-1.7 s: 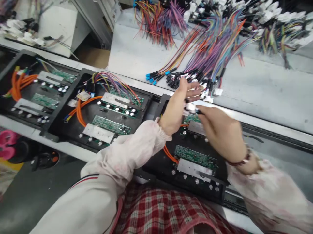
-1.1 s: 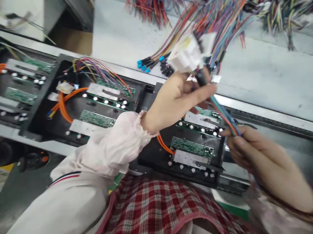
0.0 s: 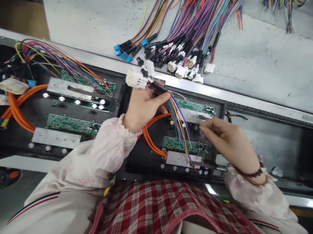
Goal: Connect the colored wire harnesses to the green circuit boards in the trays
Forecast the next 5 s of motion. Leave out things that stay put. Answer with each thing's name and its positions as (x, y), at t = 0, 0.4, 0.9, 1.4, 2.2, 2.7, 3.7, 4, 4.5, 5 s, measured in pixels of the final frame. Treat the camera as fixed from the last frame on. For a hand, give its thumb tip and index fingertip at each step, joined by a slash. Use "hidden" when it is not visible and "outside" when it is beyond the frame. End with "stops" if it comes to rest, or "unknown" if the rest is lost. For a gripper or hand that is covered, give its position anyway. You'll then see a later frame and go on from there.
multicolored wire harness with white connectors: (166, 94) (166, 93) (164, 90) (165, 90) (165, 90) (163, 89) (164, 89) stops
left hand: (174, 94)/(162, 87) (170, 92)/(162, 89) (168, 90)/(160, 87) (169, 90)/(161, 89) (170, 88)/(159, 87) (173, 87)/(160, 86) stops
right hand: (201, 129)/(201, 132) (205, 114)/(204, 111) (192, 106)/(191, 106) (187, 108)/(189, 108) (196, 105)/(195, 105) (188, 104)/(185, 106) (180, 101)/(179, 103) (204, 106)/(203, 107) (200, 104)/(199, 105) (194, 108)/(196, 106)

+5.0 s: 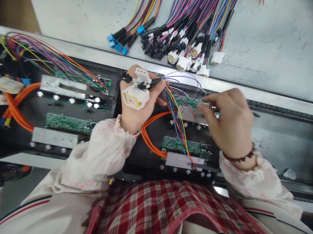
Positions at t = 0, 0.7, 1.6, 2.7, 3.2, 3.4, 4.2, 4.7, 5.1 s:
right hand: (197, 105)/(199, 103) (188, 99)/(186, 99) (226, 112)/(224, 112) (218, 102)/(217, 102) (181, 109)/(183, 112) (218, 112)/(218, 114) (216, 103)/(215, 102) (194, 107)/(194, 109) (189, 98)/(190, 100)

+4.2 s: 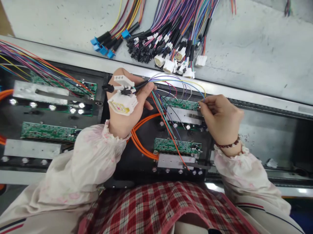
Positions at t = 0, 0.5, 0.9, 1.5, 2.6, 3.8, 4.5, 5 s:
left hand: (157, 85)/(140, 85) (158, 84)/(140, 85) (159, 84)/(140, 88) (155, 85)/(139, 87) (149, 85)/(138, 91) (151, 85)/(139, 91) (151, 86)/(138, 91) (155, 87)/(141, 89)
right hand: (202, 104)/(201, 103) (181, 108)/(181, 111) (177, 100)/(177, 102) (177, 101)/(178, 103) (176, 99)/(174, 104) unknown

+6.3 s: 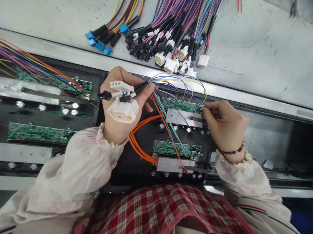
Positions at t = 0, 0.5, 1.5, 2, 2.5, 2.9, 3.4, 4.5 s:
left hand: (158, 84)/(140, 88) (160, 84)/(142, 89) (167, 87)/(141, 84) (159, 82)/(141, 86) stops
right hand: (205, 109)/(204, 109) (189, 112)/(194, 108) (209, 108)/(207, 107) (201, 104)/(200, 104) (185, 117)/(186, 120) (188, 115)/(188, 117) (193, 104)/(192, 104) (200, 115)/(198, 116)

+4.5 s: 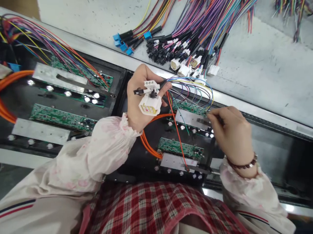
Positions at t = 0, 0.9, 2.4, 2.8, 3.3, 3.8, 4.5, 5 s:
multicolored wire harness with white connectors: (167, 82) (164, 81) (164, 81) (163, 82) (163, 81) (162, 87) (159, 96) (169, 93)
left hand: (178, 82)/(158, 83) (178, 80)/(158, 83) (176, 81)/(157, 82) (173, 81)/(157, 81) (175, 86)/(159, 83) (175, 91)/(161, 89) (152, 116)/(159, 104) (155, 118)/(160, 106)
right hand: (206, 115)/(204, 116) (196, 107)/(198, 105) (185, 104)/(182, 105) (184, 104)/(182, 105) (230, 121)/(227, 122) (219, 119)/(219, 119) (169, 90)/(165, 82) (183, 24)/(182, 32)

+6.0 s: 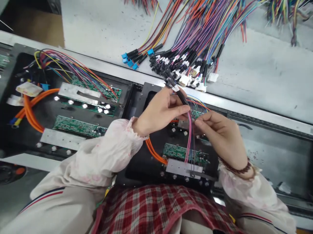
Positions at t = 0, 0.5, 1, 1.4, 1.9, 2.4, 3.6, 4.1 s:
pink and purple wire harness with black connectors: (186, 107) (180, 101) (171, 95) (169, 96) (172, 92) stops
left hand: (193, 109)/(186, 98) (197, 105)/(181, 95) (177, 95)/(166, 94) (174, 94)/(163, 94) (175, 94)/(165, 93) (178, 92)/(165, 91) (182, 92)/(166, 91) (180, 91)/(166, 93)
right hand: (196, 122)/(196, 126) (199, 115)/(199, 117) (202, 117)/(202, 114) (198, 116)/(198, 114) (196, 119)/(198, 116) (194, 110)/(192, 110) (195, 111)/(192, 111) (191, 111)/(189, 111)

